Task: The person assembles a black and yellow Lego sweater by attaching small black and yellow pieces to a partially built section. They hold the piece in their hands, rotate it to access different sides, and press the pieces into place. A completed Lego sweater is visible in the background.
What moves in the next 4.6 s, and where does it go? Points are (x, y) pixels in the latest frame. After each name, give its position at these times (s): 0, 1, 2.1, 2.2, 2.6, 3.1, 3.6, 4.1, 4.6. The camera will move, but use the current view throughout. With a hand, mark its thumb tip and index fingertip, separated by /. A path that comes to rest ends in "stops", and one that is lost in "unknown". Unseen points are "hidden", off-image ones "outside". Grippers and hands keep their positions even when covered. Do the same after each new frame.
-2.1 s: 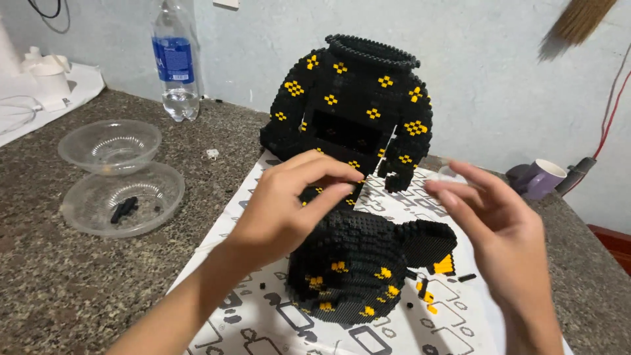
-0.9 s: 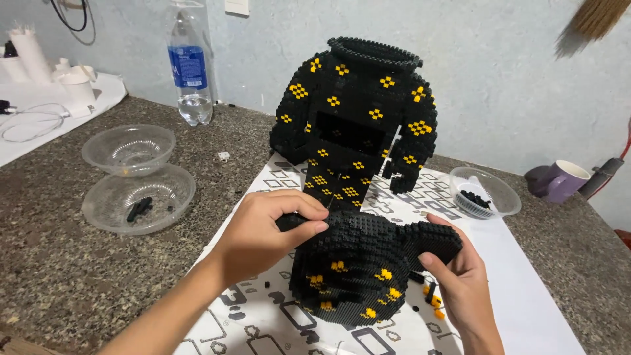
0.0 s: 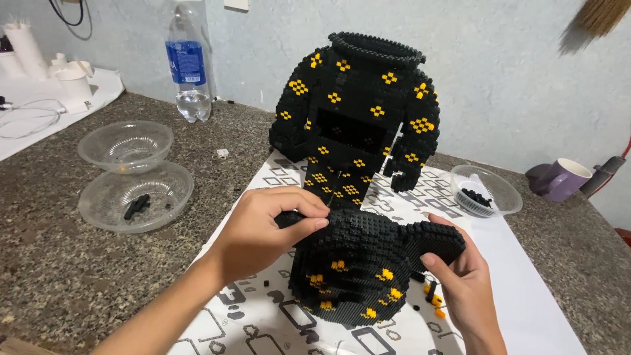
left hand: (326, 220)/(326, 225) (326, 219)/(322, 225) (324, 220)/(322, 222) (324, 220)/(321, 222) (320, 219)/(318, 225) (303, 213)/(316, 224) (323, 224)/(316, 227) stops
right hand: (424, 255)/(431, 219) (424, 254)/(431, 219) (424, 253)/(430, 219) (423, 253)/(431, 219) (412, 257)/(411, 224) (412, 256)/(408, 237) stops

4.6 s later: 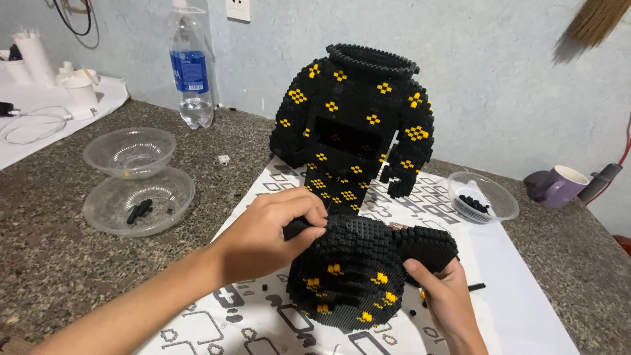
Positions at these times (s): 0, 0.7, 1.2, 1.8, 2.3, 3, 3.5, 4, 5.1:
right hand: (407, 260)/(406, 240) (398, 269)/(419, 286) (398, 270)/(431, 292) (400, 269)/(427, 289) (397, 269)/(434, 302) stops

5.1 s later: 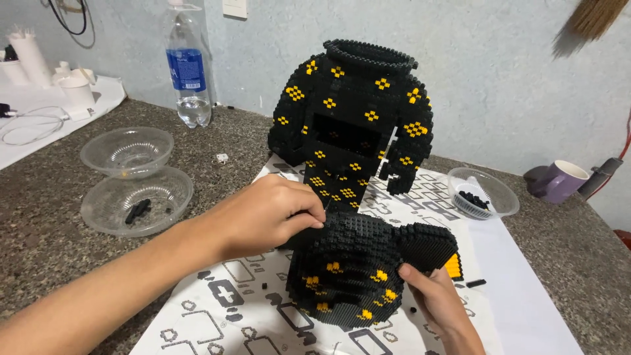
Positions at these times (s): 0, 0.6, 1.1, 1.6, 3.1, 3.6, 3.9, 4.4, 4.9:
left hand: (320, 222)/(319, 225) (316, 225)/(317, 231) (321, 236)/(321, 230) (322, 236)/(322, 231) (320, 236)/(317, 238) (318, 240)/(322, 222) (318, 222)/(314, 225) stops
right hand: (397, 268)/(436, 298) (400, 266)/(397, 250) (397, 268)/(438, 293) (397, 264)/(419, 276) (400, 264)/(395, 246) (402, 262)/(402, 260) (402, 263)/(395, 249) (398, 265)/(409, 275) (399, 264)/(398, 260)

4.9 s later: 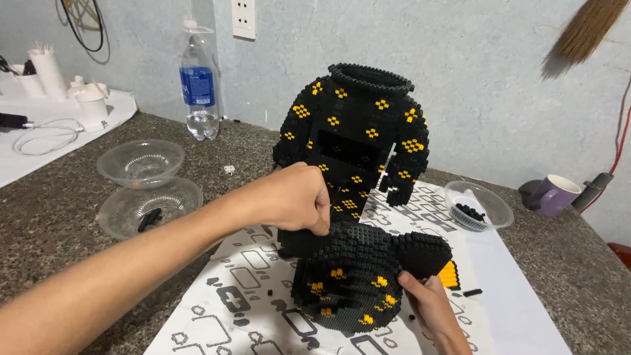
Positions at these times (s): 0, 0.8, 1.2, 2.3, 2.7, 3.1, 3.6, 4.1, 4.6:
small white plastic hammer: hidden hidden hidden hidden hidden (275, 182) (318, 227) (324, 211) (331, 227)
left hand: (326, 233)/(322, 232) (323, 238)/(325, 231) (312, 227)/(332, 220) (319, 213)/(333, 203) (236, 265)/(245, 258) (248, 213)/(264, 203) (276, 264)/(309, 221) (271, 264)/(315, 214) (304, 236)/(326, 218)
right hand: (398, 271)/(397, 267) (397, 272)/(423, 292) (399, 270)/(396, 254) (398, 270)/(398, 248) (397, 272)/(394, 254) (398, 273)/(393, 259) (395, 274)/(389, 257) stops

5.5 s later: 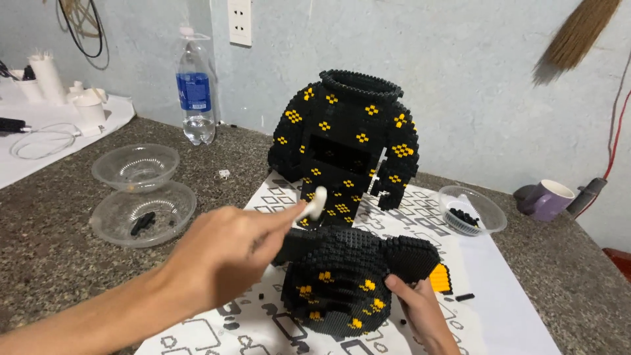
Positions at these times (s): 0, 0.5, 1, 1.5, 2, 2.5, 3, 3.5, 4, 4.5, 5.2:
small white plastic hammer: (312, 207) (307, 223) (245, 181) hidden hidden hidden hidden hidden hidden hidden hidden
left hand: (273, 242)/(304, 220) (273, 241)/(303, 220) (235, 218)/(243, 185) (235, 266)/(241, 250) (304, 239)/(314, 223) (298, 239)/(307, 204) (311, 262)/(304, 242) (311, 253)/(306, 235) (310, 260)/(305, 241) (308, 274)/(302, 252) (322, 256)/(331, 223)
right hand: (384, 275)/(392, 277) (384, 273)/(382, 267) (385, 274)/(402, 282) (386, 271)/(387, 268) (388, 269)/(401, 278) (390, 271)/(387, 255) (403, 260)/(389, 238) (404, 264)/(396, 243) (406, 274)/(401, 247) (406, 285)/(405, 260) (404, 273)/(397, 261)

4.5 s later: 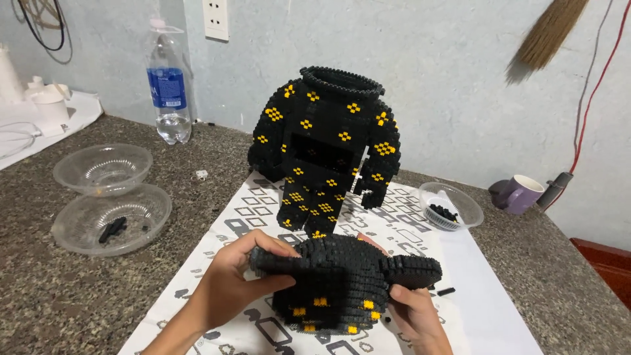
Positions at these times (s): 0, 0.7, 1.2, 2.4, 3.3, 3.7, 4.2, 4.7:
left hand: (291, 282)/(285, 260) (305, 263)/(314, 227) (306, 260)/(315, 227) (316, 273)/(317, 239) (320, 302)/(317, 257) (320, 298)/(319, 256) (330, 307)/(320, 250) (343, 333)/(328, 270)
right hand: (389, 286)/(388, 261) (388, 275)/(380, 262) (386, 272)/(380, 251) (398, 269)/(390, 248) (391, 254)/(378, 260) (393, 253)/(408, 253) (403, 249)/(389, 236) (375, 270)/(374, 231)

